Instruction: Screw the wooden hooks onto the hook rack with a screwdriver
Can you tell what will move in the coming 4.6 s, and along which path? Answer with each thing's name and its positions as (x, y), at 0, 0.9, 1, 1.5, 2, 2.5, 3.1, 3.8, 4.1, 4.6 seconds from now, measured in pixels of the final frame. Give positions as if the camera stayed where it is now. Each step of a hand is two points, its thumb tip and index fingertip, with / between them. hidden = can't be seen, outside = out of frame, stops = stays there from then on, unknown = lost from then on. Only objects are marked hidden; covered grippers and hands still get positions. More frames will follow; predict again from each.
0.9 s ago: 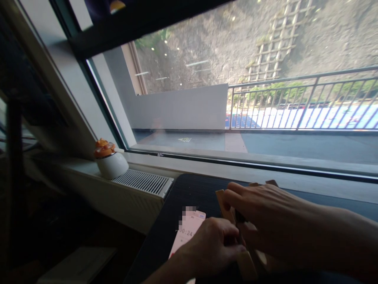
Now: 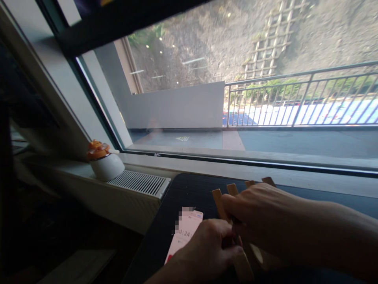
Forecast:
black-handled screwdriver: (235, 221) hidden hidden hidden hidden (237, 220) (236, 212) (236, 212) (234, 218) (237, 213)
right hand: (246, 228)/(236, 223) (247, 217)/(245, 218) (250, 224)/(242, 218) (241, 228)/(239, 222) (247, 223)/(244, 223) (250, 227)/(239, 223) (237, 213)/(239, 215) (232, 210)/(237, 211) (240, 218)/(239, 220) (234, 212)/(241, 217)

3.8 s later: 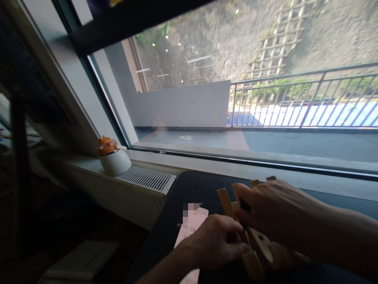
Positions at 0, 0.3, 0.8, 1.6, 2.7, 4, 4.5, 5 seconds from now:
wooden hook rack: (253, 235) (254, 237) (253, 237) (255, 239) (256, 241) (244, 221) (255, 235) (247, 198)
black-handled screwdriver: (244, 210) (243, 215) (246, 210) (245, 218) (248, 217) (253, 222) (250, 215) (247, 223)
left hand: (249, 252)/(248, 250) (250, 252)/(250, 246) (249, 250)/(248, 248) (250, 252)/(250, 249) (249, 252)/(246, 255) (252, 254)/(251, 253) (251, 257)/(247, 256) (249, 256)/(243, 256)
right hand: (241, 208)/(246, 209) (249, 216)/(247, 217) (243, 210)/(250, 215) (255, 222)/(252, 223) (241, 217)/(249, 217) (251, 226)/(247, 219) (253, 217)/(254, 222) (254, 228)/(250, 228)

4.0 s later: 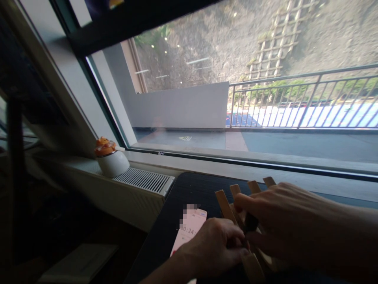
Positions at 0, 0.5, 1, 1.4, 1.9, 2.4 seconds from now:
wooden hook rack: (242, 222) (253, 236) (245, 199) (253, 226) (246, 202) (240, 211)
black-handled screwdriver: (251, 223) (248, 216) (245, 224) (243, 219) (246, 227) (257, 230)
left hand: (250, 256)/(249, 254) (249, 258)/(245, 257) (247, 258)/(242, 257) (248, 257)/(242, 255) (248, 260)/(241, 260) (250, 260)/(243, 259)
right hand: (249, 227)/(245, 220) (252, 218)/(252, 223) (252, 229)/(249, 229) (246, 225)/(247, 222) (244, 230)/(247, 236) (242, 232)/(251, 238)

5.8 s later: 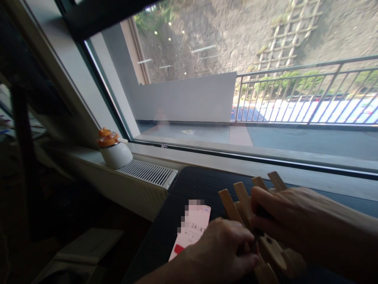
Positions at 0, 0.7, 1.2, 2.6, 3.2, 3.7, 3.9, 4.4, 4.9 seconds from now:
wooden hook rack: (254, 227) (254, 229) (252, 221) (252, 224) (254, 225) (249, 218) (248, 218) (249, 221) (254, 226)
black-handled screwdriver: (261, 217) (261, 215) hidden (263, 227) (264, 228) (261, 237) (261, 235) (263, 230) (265, 225)

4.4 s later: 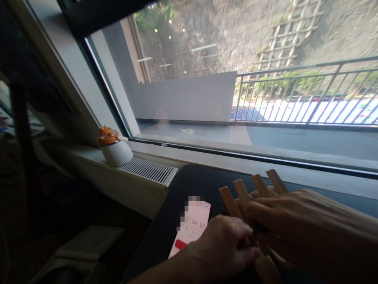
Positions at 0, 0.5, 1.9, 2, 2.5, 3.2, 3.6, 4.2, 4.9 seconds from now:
wooden hook rack: (248, 217) (253, 222) (253, 223) (253, 224) (256, 227) (253, 223) stops
black-handled screwdriver: (262, 224) (264, 220) (264, 217) (263, 221) (264, 213) (263, 217) (262, 221) stops

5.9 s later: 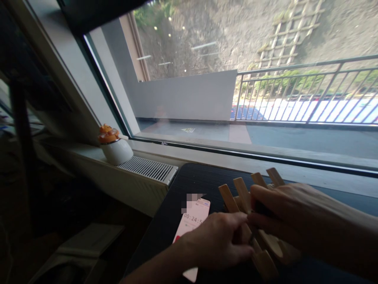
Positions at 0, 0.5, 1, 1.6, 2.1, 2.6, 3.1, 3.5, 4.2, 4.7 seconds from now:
wooden hook rack: (251, 217) (258, 206) (243, 187) (227, 168) (228, 169) (229, 170) (228, 170) (229, 170) (230, 168) (232, 166)
black-handled screwdriver: (261, 211) (278, 223) (264, 205) (233, 196) (242, 203) (243, 204) (239, 206) (242, 206) (243, 193) (229, 195)
left hand: (253, 255)/(249, 239) (252, 215)/(240, 202) unknown
right hand: (253, 210)/(267, 216) (277, 221)/(283, 233) (270, 205)/(265, 212) (240, 199)/(230, 194) (240, 204)/(234, 201) (242, 204)/(236, 203) (245, 209)/(234, 203) (241, 207)/(234, 204) (240, 195)/(239, 199) (227, 193)/(227, 194)

